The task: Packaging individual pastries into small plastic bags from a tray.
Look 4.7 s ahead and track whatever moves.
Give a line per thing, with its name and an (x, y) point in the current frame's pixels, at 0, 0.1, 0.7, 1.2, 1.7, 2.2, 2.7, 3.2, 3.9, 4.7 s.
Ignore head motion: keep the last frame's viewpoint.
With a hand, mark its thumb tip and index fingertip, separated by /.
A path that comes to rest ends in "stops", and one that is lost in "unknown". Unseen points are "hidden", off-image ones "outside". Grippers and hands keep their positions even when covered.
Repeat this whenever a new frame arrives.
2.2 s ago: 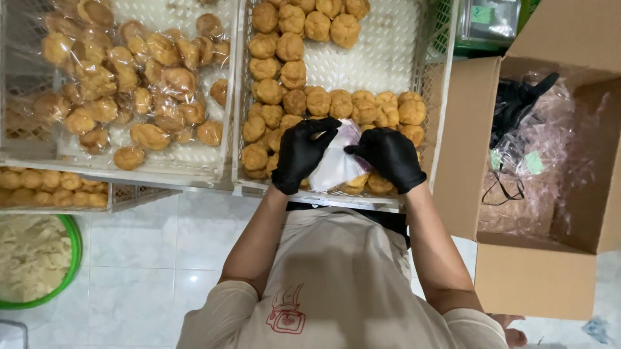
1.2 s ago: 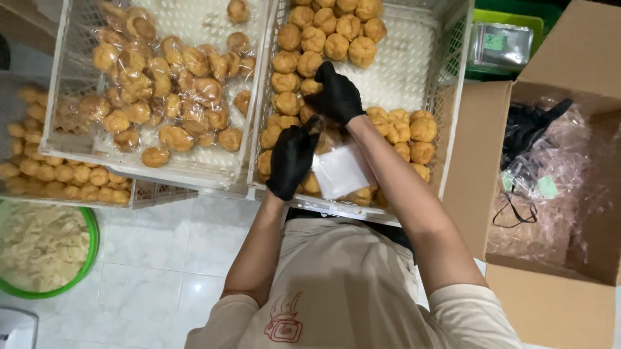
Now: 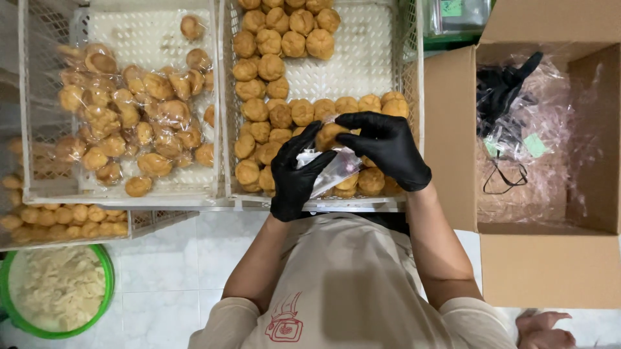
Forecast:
golden round pastry: (330, 137) (329, 144) (364, 175) (391, 181) (395, 169) (359, 185) (165, 124) hidden hidden hidden
golden round pastry: (271, 67) (271, 67) (271, 67) (271, 67) (271, 67) (271, 67) (271, 67) (271, 67) (271, 67) (306, 88)
small clear plastic bag: (322, 153) (327, 155) (360, 169) (386, 177) (386, 169) (355, 184) (162, 122) hidden hidden hidden
small clear plastic bag: hidden hidden hidden hidden hidden hidden hidden (334, 143) (293, 141) (277, 137)
left hand: (344, 153)/(320, 127) (347, 153)/(324, 129) (362, 163)/(355, 131) (385, 171)/(387, 148) (394, 172)/(396, 140) (348, 189)/(348, 163) (195, 171)/(213, 100) (329, 148)/(317, 124) (287, 145)/(274, 132) (265, 132)/(253, 130)
right hand: (336, 139)/(340, 117) (338, 149)/(337, 133) (361, 134)/(367, 128) (492, 167)/(501, 156) (470, 159)/(465, 152) (372, 177)/(368, 166) (347, 138)/(356, 119) (349, 148)/(345, 138) (358, 116)/(373, 106) (298, 102)/(305, 62)

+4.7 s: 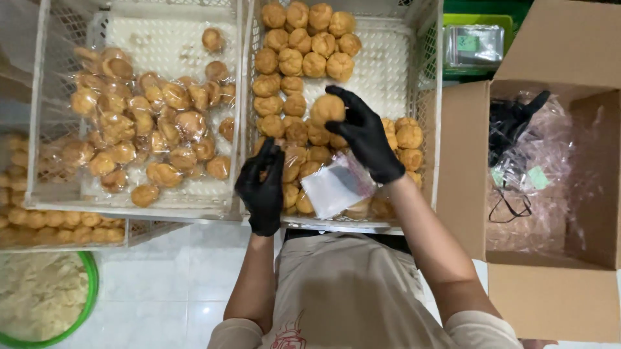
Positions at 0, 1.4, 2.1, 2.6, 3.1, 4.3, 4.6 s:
golden round pastry: (327, 110) (387, 202) (402, 215) (408, 223) (393, 202) (279, 172) (162, 111)
small clear plastic bag: (296, 157) (385, 201) (402, 208) (408, 216) (394, 197) (277, 169) (162, 111)
thin adhesive backing strip: hidden hidden hidden (434, 196) (537, 155) hidden hidden
left hand: (284, 151)/(273, 149) (400, 211)/(397, 185) (412, 206)/(411, 178) (415, 210)/(421, 187) (394, 197)/(397, 167) (261, 165)/(261, 143) (300, 168)/(294, 140)
right hand: (321, 124)/(330, 86) (415, 207)/(413, 204) (423, 187)/(434, 182) (430, 186)/(439, 188) (559, 162)/(557, 154) (375, 164)/(375, 159) (375, 146)/(379, 146)

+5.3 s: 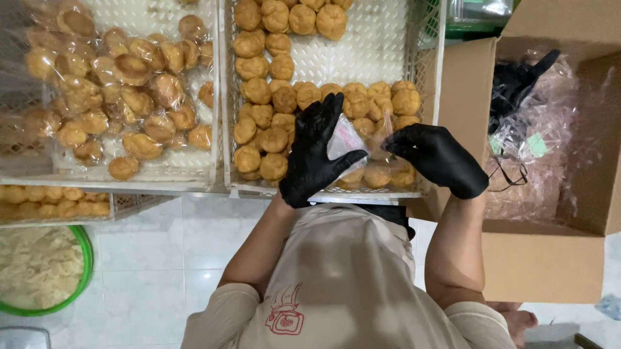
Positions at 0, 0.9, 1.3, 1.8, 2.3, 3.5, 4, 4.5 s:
golden round pastry: (281, 67) (277, 65) (284, 62) (347, 129) (365, 153) (400, 195) (394, 180) (373, 177)
small clear plastic bag: (382, 141) (291, 134) (277, 123) (333, 145) (361, 158) (401, 186) (395, 174) (376, 169)
left hand: (365, 152)/(345, 103) (272, 136)/(271, 128) (258, 129)/(255, 116) (339, 138)/(339, 123) (370, 171)/(363, 138) (406, 187)/(411, 155) (398, 168)/(405, 141) (380, 161)/(388, 145)
right hand: (390, 146)/(385, 141) (279, 75)/(274, 50) (273, 72)/(273, 49) (353, 128)/(359, 110) (382, 160)/(382, 143) (409, 159)/(417, 154) (551, 160)/(550, 150) (382, 182)/(394, 166)

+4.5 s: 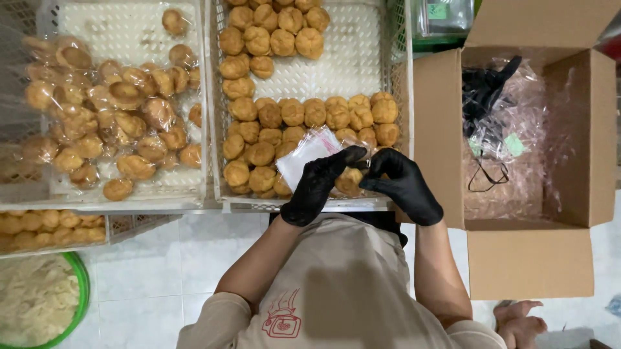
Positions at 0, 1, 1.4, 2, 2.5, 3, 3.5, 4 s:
golden round pastry: (349, 180) (94, 166) stops
golden round pastry: (234, 66) (234, 66) (234, 66) (230, 69) (287, 66) (314, 141) (318, 176) (365, 195)
small clear plastic bag: (352, 173) (94, 166) stops
small clear plastic bag: hidden hidden (348, 155) (274, 143) (267, 141) (298, 153) (320, 177) (371, 183)
left hand: (355, 165)/(362, 150) (267, 144)/(231, 109) (349, 177)/(342, 140) (263, 153)/(261, 142) (252, 149)/(250, 131) (306, 153)/(300, 139) (339, 172)/(330, 151) (379, 186)/(376, 157)
right hand: (361, 185)/(371, 169) (349, 157)/(359, 144) (350, 167)/(350, 127) (228, 83)/(224, 57) (281, 70)/(277, 45) (321, 132)/(327, 123) (340, 170)/(334, 165) (394, 149)/(401, 146)

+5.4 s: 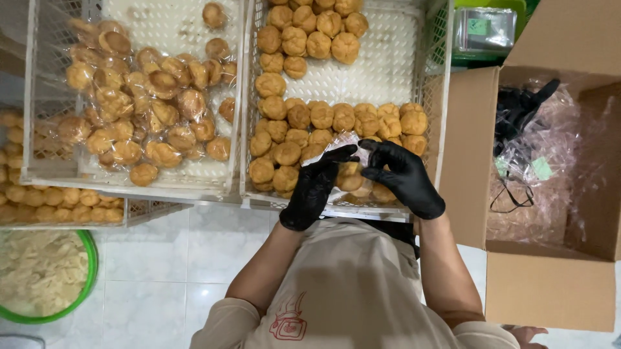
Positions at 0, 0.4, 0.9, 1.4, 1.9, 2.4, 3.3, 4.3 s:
golden round pastry: (349, 176) (343, 177) (302, 155) (188, 100) stops
golden round pastry: (295, 66) (295, 66) (295, 66) (295, 66) (292, 68) (311, 65) (359, 154) (364, 152)
small clear plastic bag: (350, 172) (344, 173) (302, 152) (188, 100) stops
small clear plastic bag: hidden hidden hidden (380, 163) (306, 148) (298, 130) (342, 166) (346, 163)
left hand: (362, 188)/(359, 173) (354, 198)/(347, 184) (281, 154)/(286, 128) (367, 177)/(355, 138) (287, 151)/(292, 139) (286, 147)/(279, 136) (352, 160)/(344, 149) (357, 171)/(342, 146)
right hand: (361, 172)/(365, 148) (352, 172)/(354, 146) (373, 163)/(368, 152) (384, 160)/(385, 153) (294, 88)/(293, 54) (307, 85)/(310, 54) (354, 173)/(357, 129) (359, 165)/(371, 137)

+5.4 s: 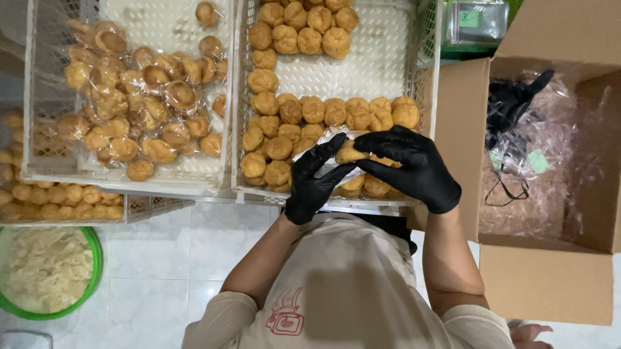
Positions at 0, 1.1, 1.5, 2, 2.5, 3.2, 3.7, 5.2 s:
golden round pastry: (351, 152) (375, 187) (393, 190) (399, 189) (390, 178) (360, 175) (306, 181) hidden
small clear plastic bag: (343, 158) (375, 178) (393, 184) (400, 184) (390, 176) (360, 174) (305, 181) hidden
stack of clear plastic bags: (328, 155) (328, 155) (328, 155) (328, 155) (328, 155) (328, 155) (328, 155) (346, 171)
left hand: (350, 169)/(339, 142) (381, 177)/(378, 143) (401, 184)/(402, 155) (403, 176)/(409, 154) (392, 171)/(401, 154) (358, 178)/(363, 161) (252, 182)/(260, 128) (317, 157)/(323, 146)
right hand: (356, 157)/(361, 149) (380, 153)/(389, 143) (409, 156)/(418, 151) (518, 165)/(517, 167) (467, 177)/(477, 171) (372, 177)/(379, 163) (362, 165)/(358, 158) (351, 172)/(352, 169)

